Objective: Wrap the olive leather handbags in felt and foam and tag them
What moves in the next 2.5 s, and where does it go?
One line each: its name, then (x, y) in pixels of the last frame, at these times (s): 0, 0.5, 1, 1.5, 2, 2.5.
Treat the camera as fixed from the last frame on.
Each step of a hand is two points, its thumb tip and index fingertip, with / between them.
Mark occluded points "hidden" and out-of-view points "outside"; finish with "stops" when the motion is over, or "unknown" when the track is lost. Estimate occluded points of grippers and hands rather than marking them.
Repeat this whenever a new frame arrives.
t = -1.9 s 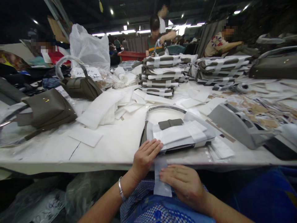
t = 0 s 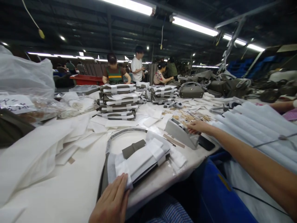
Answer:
olive handbag wrapped in white foam: (137, 161) (138, 160) (138, 160) (135, 160) (135, 164) (133, 166)
piece of clear tape: hidden (192, 124) (200, 136) (152, 153) (116, 169) (112, 171)
right hand: (185, 125)/(189, 129) (195, 120)/(197, 125) (202, 136)/(204, 140) (155, 157)/(148, 151) (124, 169)/(110, 171) (118, 170)/(110, 172)

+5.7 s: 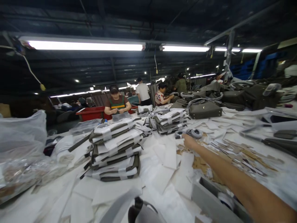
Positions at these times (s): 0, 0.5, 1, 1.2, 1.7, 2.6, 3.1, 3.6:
coiled strap in white wrap: (181, 134) (178, 133) (176, 205) hidden hidden hidden hidden hidden
right hand: (179, 140)/(180, 136) (176, 137)/(177, 135) (179, 213)/(173, 202) unknown

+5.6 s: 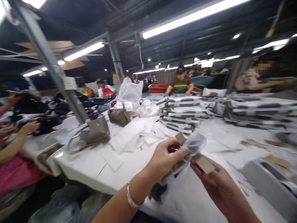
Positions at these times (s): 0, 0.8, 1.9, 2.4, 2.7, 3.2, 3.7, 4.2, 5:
olive handbag wrapped in white foam: (168, 183) (178, 177) (173, 178) (182, 170) (181, 170) (180, 168) (179, 169) (180, 180) (179, 176)
coiled strap in white wrap: (193, 146) (198, 146) (196, 153) (189, 148) (187, 147) (185, 145) (186, 145) (200, 149) (197, 153)
brown and white paper strip: (197, 158) (192, 151) (192, 155) (188, 152) (186, 151) (183, 148) (183, 149) (192, 153) (188, 153)
piece of clear tape: hidden hidden hidden hidden outside outside outside (199, 156) (196, 155)
left hand: (194, 150)/(190, 148) (188, 155)/(195, 148) (197, 160)/(194, 154) (195, 155)/(188, 151) (194, 155)/(186, 151) (190, 150)/(184, 147) (193, 152)/(186, 149) (196, 160)/(195, 157) (196, 155)/(193, 161)
right hand: (202, 164)/(193, 157) (193, 153)/(190, 154) (200, 160)/(192, 157) outside outside outside outside (202, 159)/(201, 165) (207, 156)/(202, 164)

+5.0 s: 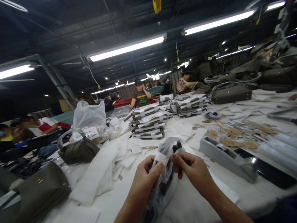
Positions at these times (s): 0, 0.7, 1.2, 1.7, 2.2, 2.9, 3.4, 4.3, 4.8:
olive handbag wrapped in white foam: (163, 186) (164, 172) (166, 170) (169, 168) (159, 173) stops
coiled strap in white wrap: (167, 155) (149, 163) (154, 161) (160, 158) stops
brown and white paper strip: (161, 159) (144, 157) (148, 155) (152, 152) (157, 150) stops
brown hang tag with string: hidden hidden (217, 135) (205, 125) (192, 172) (206, 171) (199, 179) (193, 191) (205, 207)
left hand: (163, 161)/(164, 166) (146, 153)/(147, 155) unknown
right hand: (172, 155)/(172, 163) (208, 131)/(205, 130) (214, 135)/(215, 134) (204, 117)/(205, 123) (195, 162)/(188, 151) (208, 168)/(202, 162) (198, 177)/(191, 174) (199, 196)/(189, 171) (183, 183)/(181, 191)

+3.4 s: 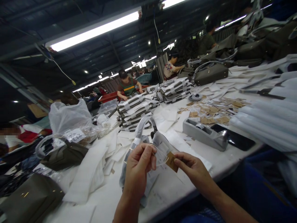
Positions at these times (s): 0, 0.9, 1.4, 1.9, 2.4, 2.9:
brown hang tag with string: (172, 162) (158, 178) (177, 184) (149, 180) (141, 182) (129, 181)
left hand: (149, 146)/(154, 153) (150, 150)/(156, 157) (122, 163)/(128, 162) (133, 170)/(135, 167) (105, 171)/(111, 177) (116, 182)/(121, 167)
right hand: (173, 160)/(170, 158) (172, 177)/(165, 157) (159, 168)/(160, 175) (132, 165)/(132, 169) (140, 180)/(138, 174) (131, 189)/(121, 177)

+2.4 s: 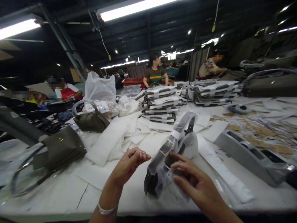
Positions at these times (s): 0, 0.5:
brown hang tag with string: (179, 180) (168, 173)
left hand: (140, 151)/(142, 159) (153, 168)/(155, 153)
right hand: (176, 176)/(172, 168) (170, 182)/(161, 165)

